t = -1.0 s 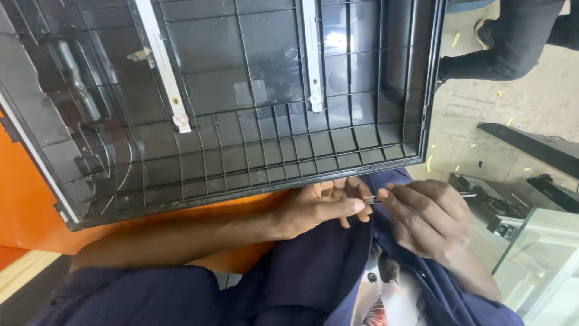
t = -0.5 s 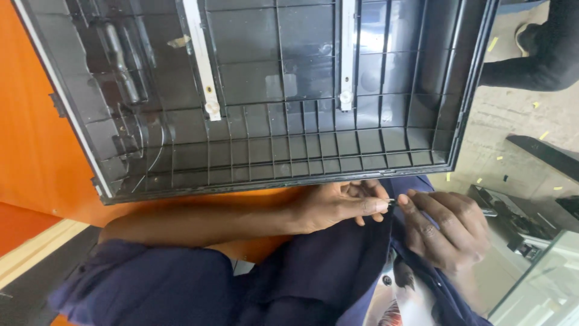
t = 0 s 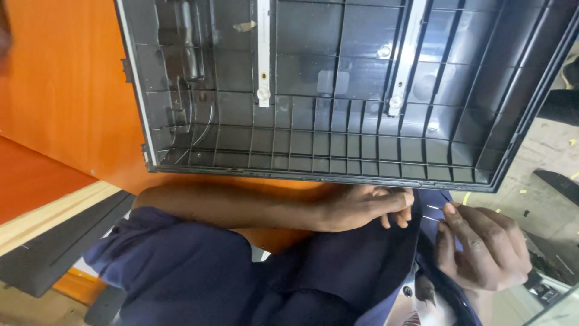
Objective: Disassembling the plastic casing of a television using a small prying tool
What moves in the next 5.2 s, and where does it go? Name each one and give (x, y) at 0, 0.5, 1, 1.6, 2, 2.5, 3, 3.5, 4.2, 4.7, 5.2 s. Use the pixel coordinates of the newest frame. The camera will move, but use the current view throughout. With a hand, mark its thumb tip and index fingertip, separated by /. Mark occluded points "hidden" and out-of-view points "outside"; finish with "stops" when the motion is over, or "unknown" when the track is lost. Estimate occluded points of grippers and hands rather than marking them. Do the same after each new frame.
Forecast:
black tweezers with metal tips: (441, 216) (435, 207) (429, 206) (397, 185) (390, 185) (385, 187) (387, 184) (391, 179) (394, 180) (406, 179) (405, 179)
left hand: (408, 198)/(409, 220) (405, 206)/(409, 210) (403, 201)/(412, 214) (401, 201)/(410, 215) (395, 205)/(389, 223) (393, 215)/(393, 224) (400, 212)/(395, 222) (399, 213)/(405, 211) (400, 201)/(396, 222) (406, 196)/(417, 204) (407, 196)/(417, 200)
right hand: (447, 220)/(448, 208) (443, 214)/(442, 203) (440, 219)/(431, 198) (398, 193)/(399, 199) (394, 192)/(406, 201) (399, 194)/(405, 198) (406, 186)/(411, 201) (389, 182)/(402, 188) (397, 186)/(406, 192) (402, 181)/(408, 183) (401, 180)/(410, 190)

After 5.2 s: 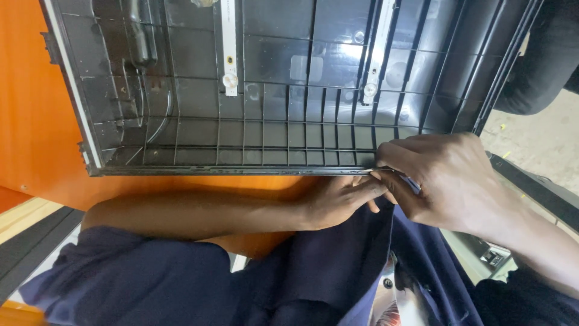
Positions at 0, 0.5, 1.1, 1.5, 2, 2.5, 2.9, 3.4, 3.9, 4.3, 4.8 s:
black tweezers with metal tips: (387, 168) (379, 167) (376, 165) (380, 161) (384, 159) (390, 154) (390, 167) (372, 175) (333, 188) (365, 179) (423, 182)
left hand: (387, 185)/(395, 188) (387, 183)/(398, 191) (388, 182)/(397, 194) (388, 181)/(399, 182) (390, 181)/(401, 174) (392, 180)/(401, 176) (387, 182)/(400, 185) (381, 188)/(386, 197) (362, 194)/(367, 197) (380, 189)/(375, 205) (391, 183)/(400, 198)
right hand: (383, 170)/(393, 179) (388, 168)/(386, 180) (377, 164)/(388, 178) (376, 163)/(380, 173) (377, 162)/(377, 166) (375, 163)/(379, 166) (380, 171)/(377, 163) (368, 176)/(363, 176) (362, 165)/(360, 178) (365, 173)/(365, 187) (398, 193)/(407, 199)

